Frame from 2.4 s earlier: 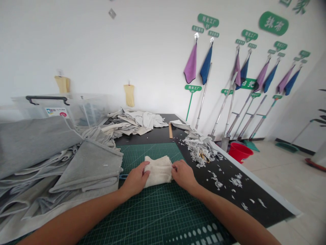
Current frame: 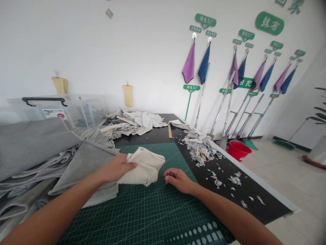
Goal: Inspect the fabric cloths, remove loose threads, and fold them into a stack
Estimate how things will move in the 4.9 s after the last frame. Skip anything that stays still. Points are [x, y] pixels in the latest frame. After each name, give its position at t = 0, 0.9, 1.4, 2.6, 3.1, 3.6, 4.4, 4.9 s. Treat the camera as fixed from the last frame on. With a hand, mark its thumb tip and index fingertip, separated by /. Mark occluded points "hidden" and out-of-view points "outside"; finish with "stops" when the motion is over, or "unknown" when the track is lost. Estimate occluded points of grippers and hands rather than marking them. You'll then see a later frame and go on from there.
folded cream cloth: [143, 167] [89, 143] [13, 149] stops
stack of folded grey cloths: [88, 167] [88, 167] [88, 167] [83, 179] [85, 181] [76, 181] [30, 184] [9, 187]
left hand: [137, 164]/[137, 166] [87, 144]/[61, 142] [105, 166]/[103, 167] [123, 167]/[125, 159] [121, 162]/[120, 150] [108, 159]/[107, 153] [78, 160]/[76, 156] [63, 162]/[62, 156]

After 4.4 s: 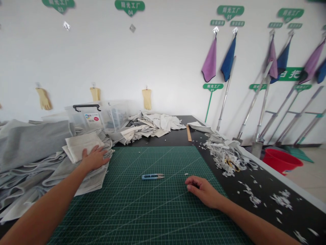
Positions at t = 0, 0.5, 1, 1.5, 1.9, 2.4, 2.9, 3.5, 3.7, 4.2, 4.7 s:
grey cloth with white edging: [116, 137] [116, 137] [116, 137] [116, 137] [116, 137] [127, 138] [132, 136] [157, 151] [158, 152] [178, 136] [183, 126]
stack of folded grey cloths: [79, 174] [66, 174] stops
left hand: [109, 157]/[107, 154] [98, 158]/[98, 152] unknown
right hand: [188, 186]/[187, 187] [189, 186]/[187, 187] [189, 187]/[187, 187] [188, 186]/[187, 187] [188, 186]/[187, 186] [189, 186]/[188, 187] [189, 187]/[188, 188] [180, 166]/[181, 148] [186, 150]/[184, 154] [204, 107]/[211, 117] [219, 105]/[219, 114]

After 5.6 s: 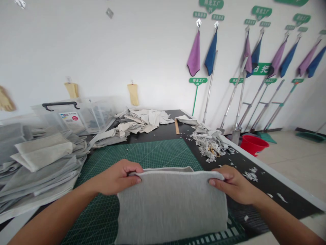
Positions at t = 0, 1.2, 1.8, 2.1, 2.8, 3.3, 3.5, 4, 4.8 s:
grey cloth with white edging: [172, 204] [170, 201] [170, 198] [170, 198] [173, 194] [229, 97] [224, 105] [216, 111] [208, 118]
left hand: [141, 180]/[139, 183] [146, 178]/[143, 180] [137, 164]/[134, 169] [145, 181]/[132, 188] [149, 173]/[146, 178] [150, 178]/[150, 174] [150, 179]/[150, 176] [150, 181]/[150, 180] [150, 181]/[150, 180]
right hand: [211, 182]/[220, 191] [192, 171]/[196, 174] [191, 166]/[196, 164] [190, 173]/[196, 174] [195, 166]/[196, 168] [238, 79]/[241, 73] [224, 86]/[226, 83] [224, 93]/[226, 89] [217, 97]/[222, 95]

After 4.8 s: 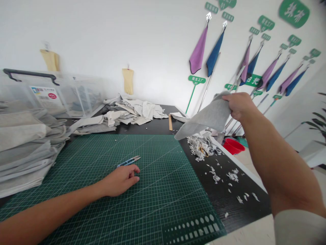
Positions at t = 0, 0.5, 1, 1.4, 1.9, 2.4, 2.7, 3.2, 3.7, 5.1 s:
grey cloth with white edging: [208, 118] [212, 108] [206, 116] [185, 143] [164, 190] [166, 186] [163, 187] [163, 206] [156, 218] [165, 190]
left hand: [140, 177]/[139, 176] [139, 177]/[140, 176] [140, 177]/[140, 175] [136, 161]/[136, 154] [132, 183]/[143, 161] [134, 201]/[152, 175] [132, 201]/[147, 183] [124, 216]/[140, 188] [125, 211]/[136, 207] [134, 176]/[138, 161]
right hand: [221, 97]/[227, 96] [231, 87]/[232, 91] [218, 92]/[216, 92] [204, 101]/[199, 96] [156, 143]/[140, 148] [146, 128]/[142, 128] [150, 133]/[152, 135] [143, 162]/[149, 164] [152, 163]/[142, 161] [183, 180]/[185, 165]

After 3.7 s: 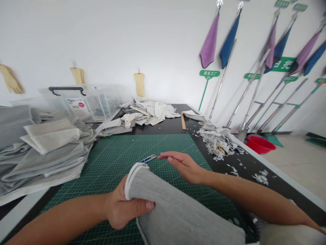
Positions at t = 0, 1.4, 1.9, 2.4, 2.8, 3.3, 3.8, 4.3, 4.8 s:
grey cloth with white edging: [178, 212] [185, 187] [198, 199] [179, 187] [173, 179] [175, 184] [174, 187] [179, 185] [179, 185]
left hand: [150, 203]/[159, 200] [154, 173]/[156, 159] [161, 181]/[163, 154] [154, 165]/[157, 161] [159, 165]/[161, 158] [157, 167]/[153, 174] [164, 191]/[171, 176] stops
right hand: [169, 161]/[160, 159] [203, 178]/[204, 163] unknown

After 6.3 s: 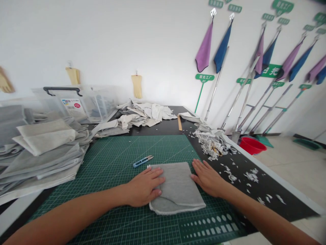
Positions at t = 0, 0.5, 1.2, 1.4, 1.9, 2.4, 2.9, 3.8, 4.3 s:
grey cloth with white edging: [176, 187] [173, 188] [175, 189] [177, 190] [170, 189] [105, 150] [97, 153] [95, 146] [95, 146]
left hand: [160, 193]/[166, 179] [159, 195]/[166, 180] [158, 195]/[167, 181] [158, 191]/[166, 177] [153, 175]/[157, 181] [92, 153]/[90, 154] [117, 165]/[122, 160] [133, 128]/[131, 123] [132, 126]/[131, 122]
right hand: [193, 177]/[192, 164] [184, 198]/[176, 172] [182, 171]/[183, 167] [184, 170]/[185, 169] [180, 163]/[180, 160] [175, 165]/[176, 171] [173, 173]/[174, 178] [174, 175]/[174, 178] [175, 177]/[174, 179]

